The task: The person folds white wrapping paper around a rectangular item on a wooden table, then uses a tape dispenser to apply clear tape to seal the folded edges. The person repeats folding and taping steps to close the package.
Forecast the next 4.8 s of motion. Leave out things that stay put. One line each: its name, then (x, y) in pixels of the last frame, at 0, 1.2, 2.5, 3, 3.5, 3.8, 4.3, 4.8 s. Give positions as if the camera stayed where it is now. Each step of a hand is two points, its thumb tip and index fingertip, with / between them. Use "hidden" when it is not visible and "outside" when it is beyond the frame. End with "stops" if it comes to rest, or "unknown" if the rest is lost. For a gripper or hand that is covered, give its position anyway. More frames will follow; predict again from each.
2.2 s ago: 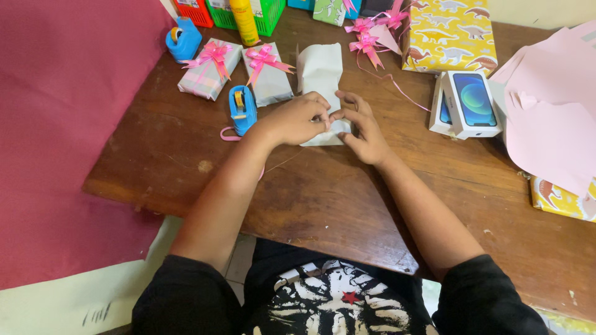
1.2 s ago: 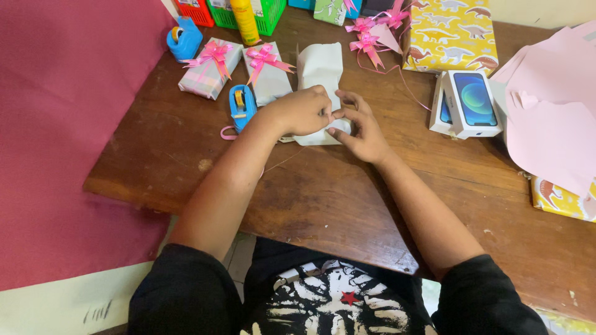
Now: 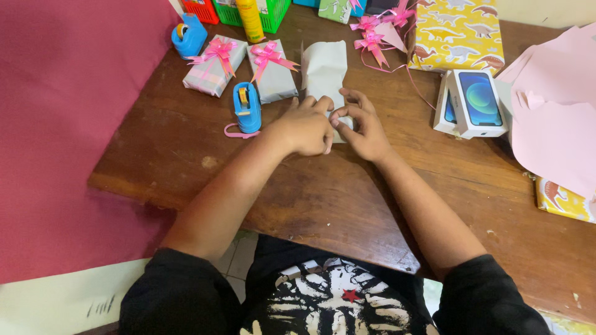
left hand: (324, 153)/(323, 151) (325, 116)/(326, 117) (326, 115)/(321, 112) (329, 115)/(326, 115) (330, 124)/(329, 123) (332, 128)/(330, 124) (334, 111)/(328, 109) (337, 116)/(329, 109)

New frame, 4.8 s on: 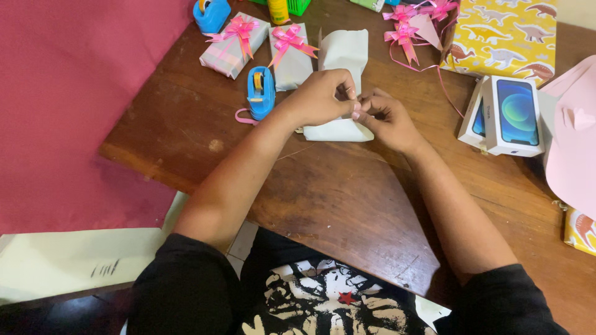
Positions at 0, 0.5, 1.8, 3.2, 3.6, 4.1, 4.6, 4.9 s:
left hand: (356, 108)/(348, 99) (347, 119)/(341, 110) (343, 127)/(344, 111) (338, 104)/(351, 98) (337, 108)/(351, 105) (343, 111)/(345, 111) (337, 110)/(341, 106) (341, 104)/(352, 97)
right hand: (354, 117)/(356, 117) (352, 126)/(357, 115) (353, 130)/(349, 112) (348, 126)/(359, 109) (348, 124)/(368, 100) (346, 125)/(370, 88) (347, 124)/(366, 93) (346, 123)/(364, 95)

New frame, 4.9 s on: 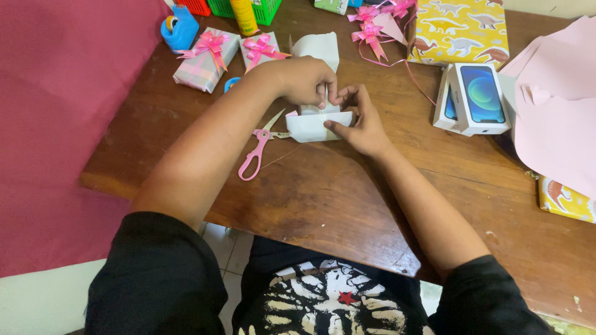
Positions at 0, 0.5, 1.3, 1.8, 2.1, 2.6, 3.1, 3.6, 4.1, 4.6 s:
package in white wrapping paper: (318, 87) (317, 88) (318, 87) (317, 87) (318, 87) (320, 84) (324, 84) (322, 85) (329, 79) (326, 78)
left hand: (320, 107)/(329, 99) (321, 105)/(333, 83) (327, 106)/(331, 79) (322, 105)/(327, 77) (322, 105)/(327, 77) (322, 107)/(313, 72) (327, 101)/(315, 78) (319, 95)/(316, 83) (313, 85)/(312, 80) (322, 111)/(303, 104)
right hand: (327, 125)/(341, 96) (329, 127)/(326, 118) (329, 134)/(326, 113) (328, 134)/(328, 113) (328, 134)/(328, 114) (326, 134)/(333, 117) (327, 131)/(336, 114) (327, 133)/(337, 114) (325, 124)/(336, 107) (327, 130)/(339, 99)

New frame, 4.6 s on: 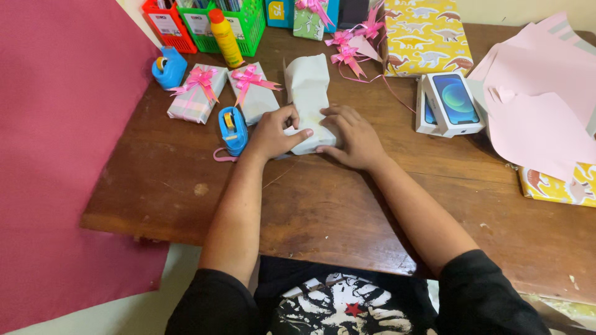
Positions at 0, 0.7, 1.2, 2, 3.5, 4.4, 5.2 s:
package in white wrapping paper: (310, 103) (327, 103) (328, 102) (332, 92) stops
left hand: (310, 134)/(291, 128) (321, 124)/(306, 135) (314, 124)/(311, 133) (310, 114)/(310, 116) (318, 124)/(308, 121) (308, 118)/(300, 108) (304, 116)/(307, 127)
right hand: (318, 150)/(325, 121) (355, 111)/(352, 126) (352, 123)/(355, 116) (363, 105)/(366, 99) (361, 109)/(359, 103) (357, 113)/(361, 109) (357, 111)/(362, 109)

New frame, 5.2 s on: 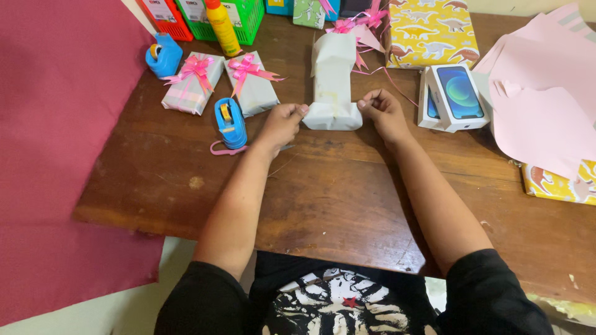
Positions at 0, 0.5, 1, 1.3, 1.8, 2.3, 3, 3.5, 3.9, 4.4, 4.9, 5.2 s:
package in white wrapping paper: (332, 84) (332, 83) (330, 80) (324, 83) (324, 83) (332, 81) (333, 81) (325, 82) (324, 83) (317, 79) (315, 73) (324, 79)
left hand: (307, 107)/(309, 119) (305, 105)/(310, 118) (308, 103)/(314, 114) (309, 107)/(310, 121) (309, 109)/(306, 111) (311, 111)/(308, 109) (311, 110)/(309, 110) (307, 114)/(304, 116) (308, 115)/(304, 116) (310, 109)/(310, 105) (336, 125)/(346, 109) (342, 124)/(339, 113)
right hand: (360, 103)/(366, 101) (348, 108)/(363, 103) (331, 128)/(323, 108) (329, 129)/(318, 108) (329, 128)/(316, 107) (340, 117)/(340, 100) (358, 103)/(363, 98) (359, 95)/(367, 95) (339, 114)/(350, 111) (342, 113)/(344, 112) (339, 122)/(357, 78) (335, 124)/(353, 87)

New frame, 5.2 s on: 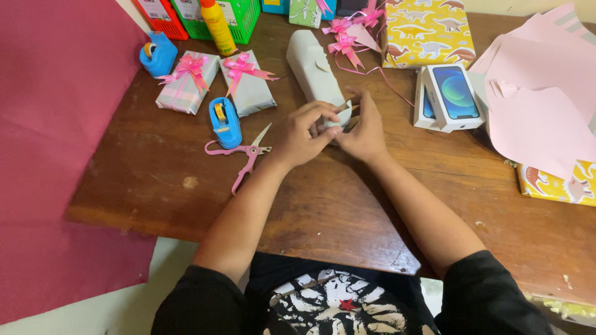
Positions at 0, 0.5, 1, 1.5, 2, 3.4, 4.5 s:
left hand: (337, 127)/(334, 115) (325, 122)/(322, 114) (325, 122)/(326, 118) (321, 123)/(323, 113) (327, 126)/(327, 114) (314, 112)/(304, 100) (316, 117)/(303, 100)
right hand: (331, 127)/(349, 89) (333, 123)/(341, 112) (333, 121)/(333, 112) (331, 123)/(331, 112) (330, 124)/(330, 119) (329, 118)/(334, 108) (327, 123)/(328, 114)

